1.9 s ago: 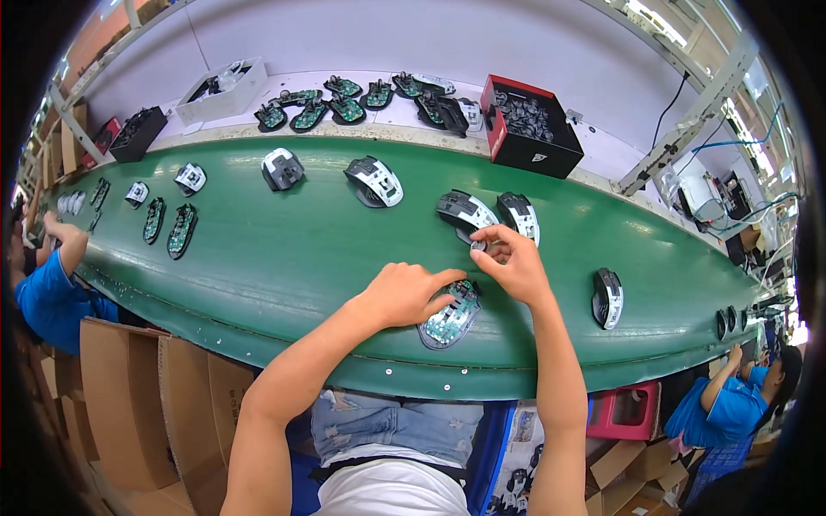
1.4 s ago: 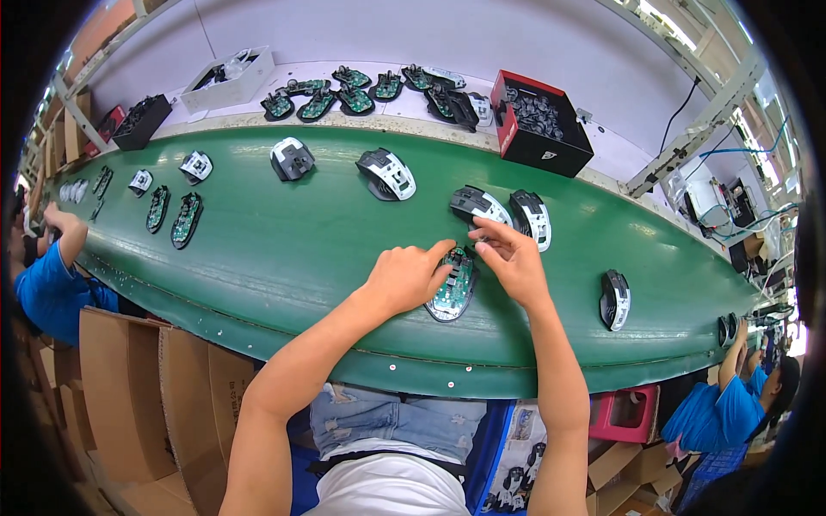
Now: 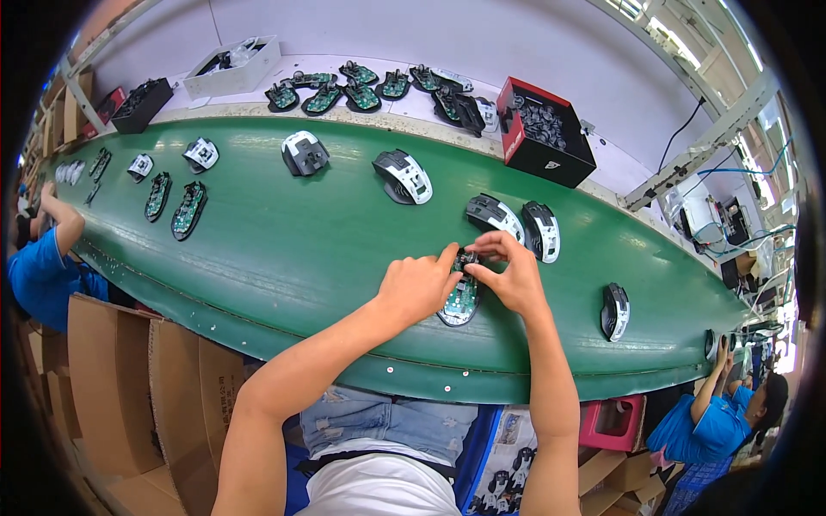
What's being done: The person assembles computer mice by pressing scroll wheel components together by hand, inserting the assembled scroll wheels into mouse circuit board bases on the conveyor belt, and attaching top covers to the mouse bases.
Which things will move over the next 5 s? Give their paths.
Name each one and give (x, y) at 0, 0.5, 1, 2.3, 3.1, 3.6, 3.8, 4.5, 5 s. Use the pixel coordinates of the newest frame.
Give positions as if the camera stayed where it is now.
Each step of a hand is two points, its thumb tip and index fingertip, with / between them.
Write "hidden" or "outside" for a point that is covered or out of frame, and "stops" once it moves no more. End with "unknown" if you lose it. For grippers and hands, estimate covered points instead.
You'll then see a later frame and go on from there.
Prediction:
mouse base with green circuit board: (461, 293) (457, 294) (455, 300) (445, 286) (445, 286) (445, 286) (445, 286) (444, 303) hidden
black and white mouse top cover: (541, 231) (541, 231) (541, 231) (544, 229) (412, 270) (424, 274) (411, 272) (413, 276) (404, 278)
small black scroll wheel: (469, 257) (465, 256) hidden (446, 243) hidden hidden hidden hidden hidden
left hand: (456, 279)/(451, 244) (454, 276)/(450, 243) (454, 281)/(458, 250) (425, 261)/(428, 241) (377, 201)/(371, 198) (389, 205)/(384, 204) (389, 206)/(383, 205) (394, 210)/(386, 210) (394, 211)/(387, 212)
right hand: (470, 264)/(474, 245) (472, 266)/(476, 250) (468, 267)/(469, 244) (539, 229)/(558, 207) (433, 281)/(432, 247) (446, 283)/(457, 245) (445, 280)/(452, 242) (439, 281)/(443, 237) (435, 282)/(423, 251)

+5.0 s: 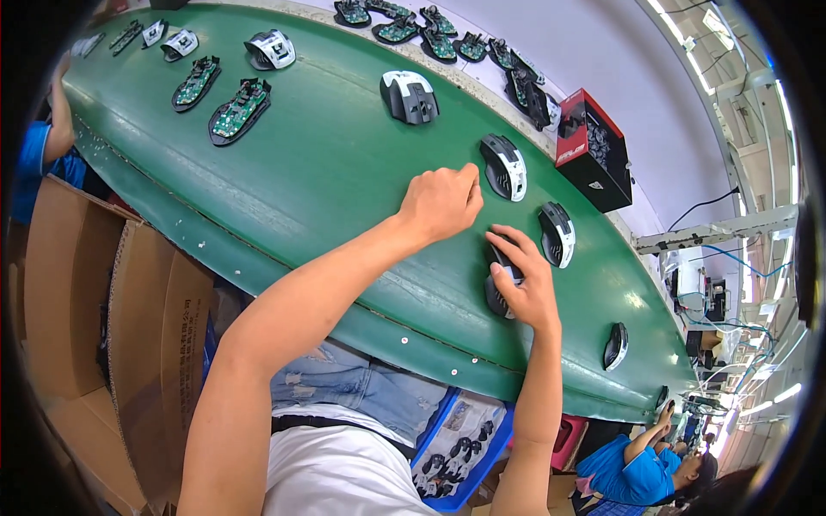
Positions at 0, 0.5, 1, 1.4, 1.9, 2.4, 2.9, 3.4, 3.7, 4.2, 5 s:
mouse base with green circuit board: (240, 111) (240, 111) (240, 111) (240, 111) (240, 111) (240, 111) (240, 111) (240, 111) (240, 111) (240, 111) (263, 125)
black and white mouse top cover: (503, 270) (506, 275) (501, 276) (502, 275) (502, 267) (507, 267) (507, 269) (509, 270) (513, 271) (526, 289) (526, 289)
small black scroll wheel: hidden hidden hidden hidden hidden hidden hidden hidden hidden (462, 207) (445, 215)
left hand: (475, 190)/(465, 187) (477, 191)/(468, 189) (478, 196)/(470, 194) (481, 196)/(472, 197) (490, 195)/(481, 197) (487, 202)/(479, 202) (480, 215)/(475, 212) (483, 221)/(480, 218) (482, 209)/(482, 211) (471, 158)/(490, 193) (267, 128)/(224, 115)
right hand: (496, 269)/(492, 237) (501, 264)/(499, 233) (507, 248)/(491, 236) (510, 250)/(503, 226) (509, 235)/(510, 218) (500, 240)/(514, 213) (497, 277)/(518, 244) (501, 275)/(522, 247) (503, 275)/(527, 249) (453, 211)/(471, 186) (437, 213)/(447, 211)

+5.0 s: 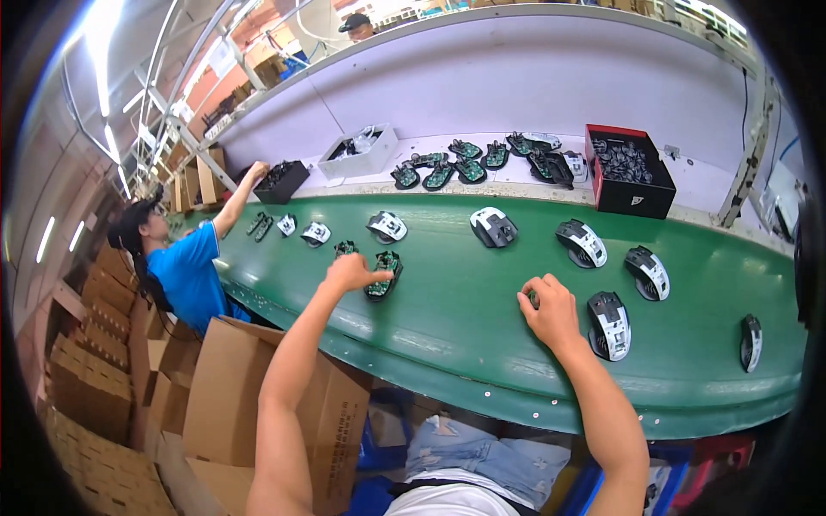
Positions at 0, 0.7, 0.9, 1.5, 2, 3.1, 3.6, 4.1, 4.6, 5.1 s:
mouse base with green circuit board: (383, 275) (514, 321) (514, 321) (512, 323) (511, 321) (500, 320) (500, 320) (500, 320) hidden hidden
black and white mouse top cover: (648, 272) (648, 272) (648, 272) (648, 272) (648, 272) (519, 291) (522, 311) (538, 286) (528, 301) (534, 304)
small black scroll wheel: (532, 297) (531, 285) (521, 298) (515, 293) (508, 289) (508, 289) (508, 289) (508, 289) hidden hidden
handful of black scroll wheels: hidden (480, 259) (483, 267) (501, 291) (492, 288) hidden (472, 252) (478, 255) (477, 257) (488, 253)
left hand: (391, 277)/(359, 275) (495, 253)/(486, 260) (498, 261)/(492, 266) (515, 301)/(524, 284) (509, 294)/(509, 285) (419, 491)/(443, 490) (481, 248)/(480, 250) (488, 251)/(487, 253) (487, 253)/(486, 255) (492, 251)/(492, 252)
right hand: (524, 297)/(530, 292) (531, 297)/(536, 276) (523, 311)/(525, 290) (527, 308)/(527, 276) (527, 287)/(529, 271) (513, 300)/(524, 265) (517, 318)/(540, 283) (543, 296)/(541, 264) (530, 313)/(524, 283) (534, 308)/(527, 286)

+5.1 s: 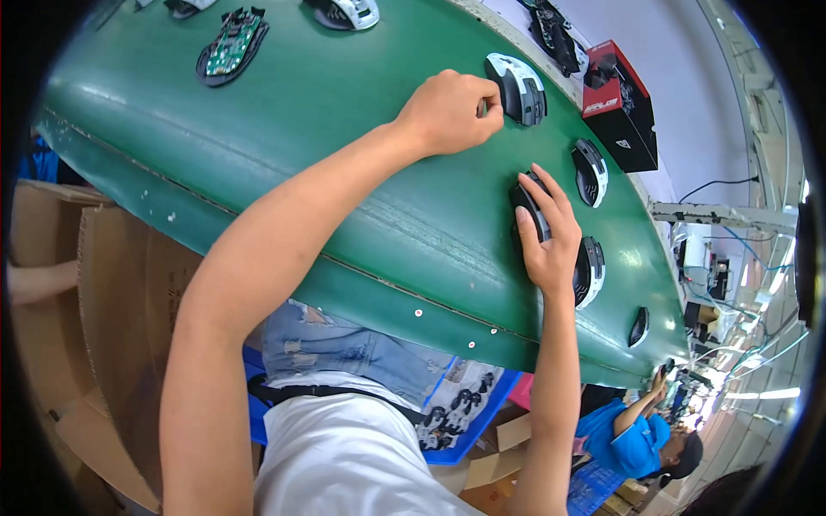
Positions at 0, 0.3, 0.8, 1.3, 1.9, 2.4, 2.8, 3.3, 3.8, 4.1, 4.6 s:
black and white mouse top cover: (532, 212) (528, 209) (533, 219) (542, 209) (534, 198) (529, 182) (528, 191) (521, 180) (531, 193) stops
left hand: (495, 110)/(486, 108) (493, 112)/(488, 115) (497, 124)/(490, 124) (511, 144)/(493, 146) (502, 215)/(515, 181) (496, 211)/(494, 165) (513, 227)/(501, 188) (519, 167)/(481, 183) (522, 148)/(484, 201) (522, 153)/(484, 206) (522, 154)/(485, 208)
right hand: (520, 212)/(524, 181) (520, 205)/(518, 178) (564, 190)/(563, 153) (519, 211)/(547, 181) (517, 218)/(530, 183) (526, 197)/(530, 168) (545, 181)/(519, 174) (492, 200)/(534, 147) (513, 197)/(525, 161) stops

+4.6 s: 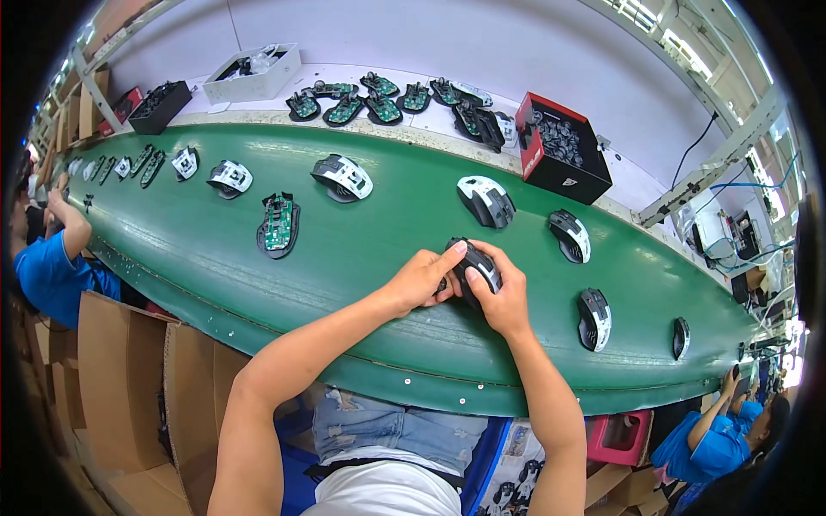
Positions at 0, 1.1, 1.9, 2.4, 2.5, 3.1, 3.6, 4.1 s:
mouse base with green circuit board: (277, 224) (277, 224) (346, 252) (443, 308) (448, 308) stops
black and white mouse top cover: (476, 270) (545, 299) stops
left hand: (461, 242)/(454, 293) (448, 259)/(471, 251) (354, 266)/(322, 235) (430, 300)/(421, 256) (433, 300)/(430, 251) (446, 316)/(446, 274) stops
right hand: (467, 274)/(474, 246) (450, 285)/(464, 261) (442, 284)/(446, 262) (459, 274)/(469, 251) (453, 284)/(461, 263) (460, 290)/(468, 271) (462, 288)/(457, 257) (464, 288)/(466, 273)

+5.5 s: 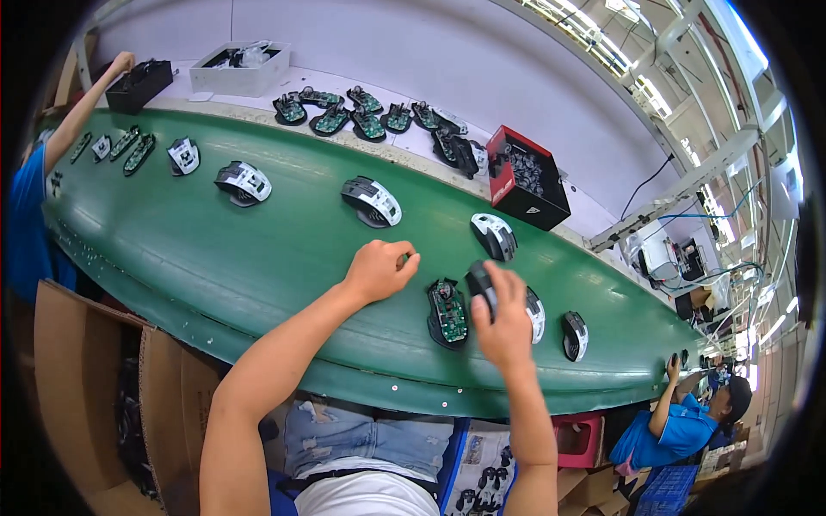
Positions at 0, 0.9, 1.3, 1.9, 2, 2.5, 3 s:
black and white mouse top cover: (483, 289) (452, 303) (453, 305) (461, 309) stops
handful of black scroll wheels: (403, 261) (424, 267) (423, 270) (415, 272) (413, 273) (406, 274) (402, 279)
left hand: (416, 258)/(410, 261) (429, 266)/(422, 268) (429, 269)/(423, 271) (427, 268)/(420, 268) (422, 269)/(416, 271) (417, 273)/(411, 274) (414, 279)/(410, 279)
right hand: (477, 300)/(491, 264) (451, 309)/(450, 281) (453, 310)/(451, 283) (469, 274)/(462, 256) (480, 274)/(464, 267) (457, 312)/(452, 288) (455, 313)/(454, 291)

